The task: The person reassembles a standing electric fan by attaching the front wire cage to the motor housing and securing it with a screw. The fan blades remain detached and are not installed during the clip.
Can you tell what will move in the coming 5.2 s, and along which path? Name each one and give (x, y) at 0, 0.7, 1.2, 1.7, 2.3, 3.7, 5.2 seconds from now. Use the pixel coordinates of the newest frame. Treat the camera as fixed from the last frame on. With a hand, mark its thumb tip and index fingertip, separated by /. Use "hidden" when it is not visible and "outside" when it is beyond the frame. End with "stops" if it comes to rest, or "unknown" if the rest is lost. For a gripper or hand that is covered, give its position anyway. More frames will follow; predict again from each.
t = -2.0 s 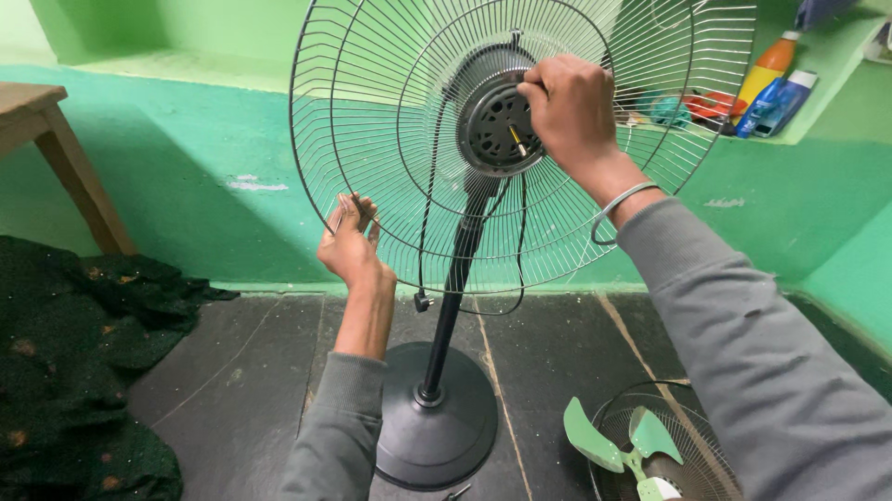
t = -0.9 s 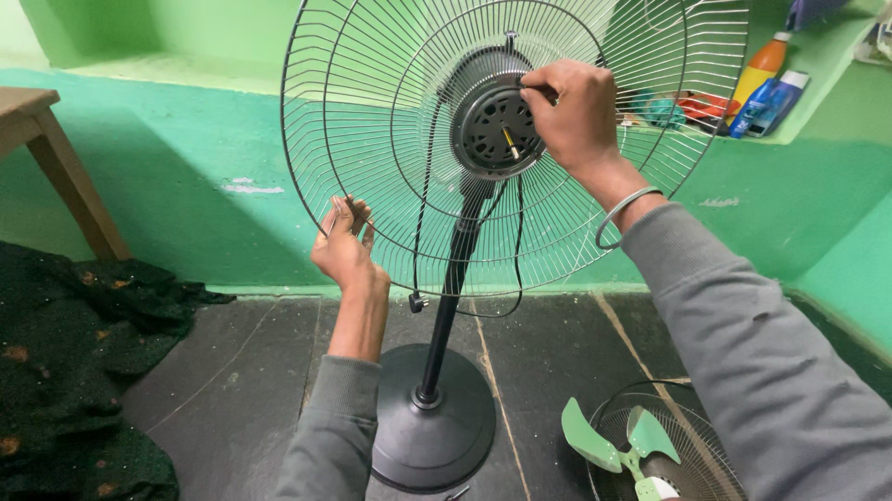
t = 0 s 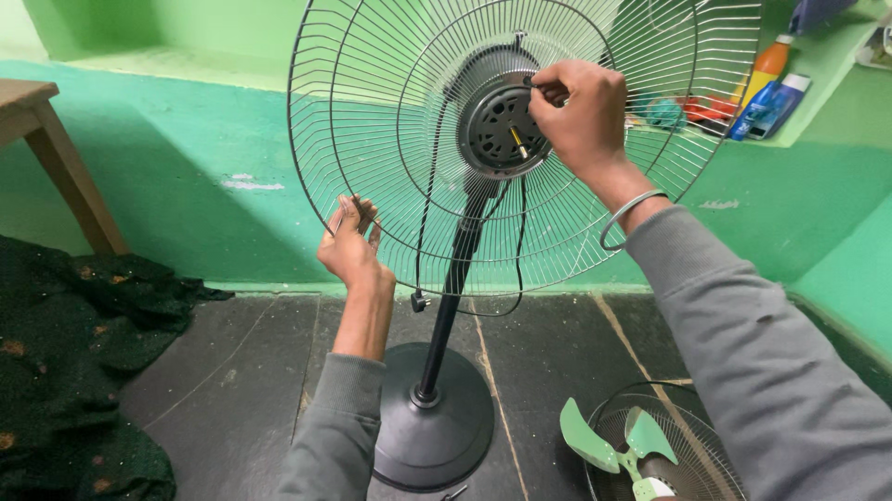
round wire fan cage: (507, 124) (507, 124) (507, 124) (507, 123) (509, 123) (513, 124) (495, 302)
left hand: (347, 196)/(355, 200) (347, 196)/(356, 200) (348, 196)/(357, 201) (347, 195)/(357, 200) (347, 194)/(357, 199) (348, 194)/(356, 198) (316, 248)/(329, 253)
right hand: (536, 89)/(536, 80) (534, 87)/(535, 80) (532, 85)/(532, 78) (530, 85)/(535, 83) (527, 81)/(544, 86) (544, 80)/(557, 98) outside

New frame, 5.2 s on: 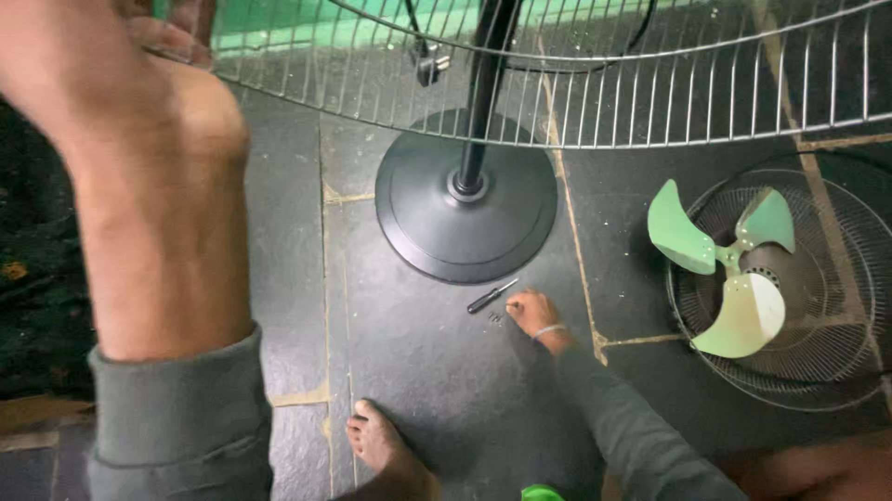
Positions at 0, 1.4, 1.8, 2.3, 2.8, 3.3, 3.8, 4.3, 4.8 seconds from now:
round wire fan cage: (557, 63) (593, 68) outside outside hidden hidden hidden hidden hidden
right hand: (509, 311)/(510, 307) (510, 303)/(508, 301) (505, 288)/(500, 277) unknown

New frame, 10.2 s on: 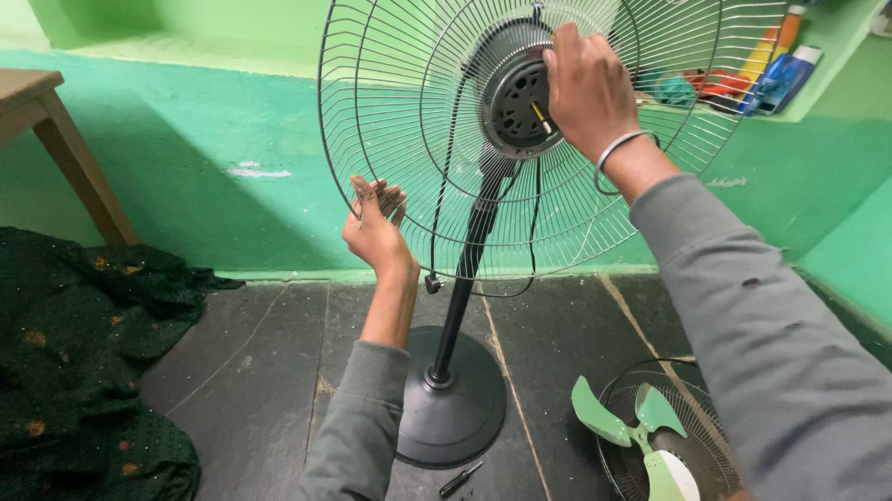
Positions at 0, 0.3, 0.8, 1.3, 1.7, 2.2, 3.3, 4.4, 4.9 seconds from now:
left hand: (355, 179)/(384, 186) (354, 178)/(384, 186) (355, 176)/(385, 185) (355, 183)/(382, 187) (356, 182)/(382, 187) (357, 181)/(383, 188) (356, 178)/(385, 187) (383, 250)/(379, 244) (423, 275)/(421, 270)
right hand: (544, 52)/(562, 55) (544, 59)/(562, 51) (545, 56)/(566, 57) (540, 55)/(561, 60) (545, 57)/(565, 57) (544, 52)/(563, 58) (552, 40)/(568, 63) outside/(483, 497) outside/(476, 497)

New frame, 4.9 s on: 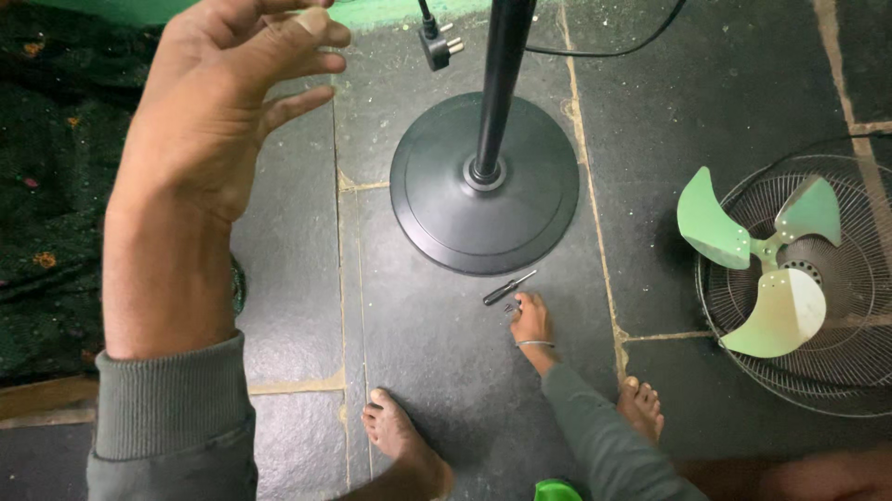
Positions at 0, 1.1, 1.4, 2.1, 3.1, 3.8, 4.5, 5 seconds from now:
left hand: (317, 22)/(323, 3) (608, 279)/(574, 197) unknown
right hand: (517, 309)/(518, 295) (514, 274)/(515, 268) (694, 318)/(703, 275) unknown

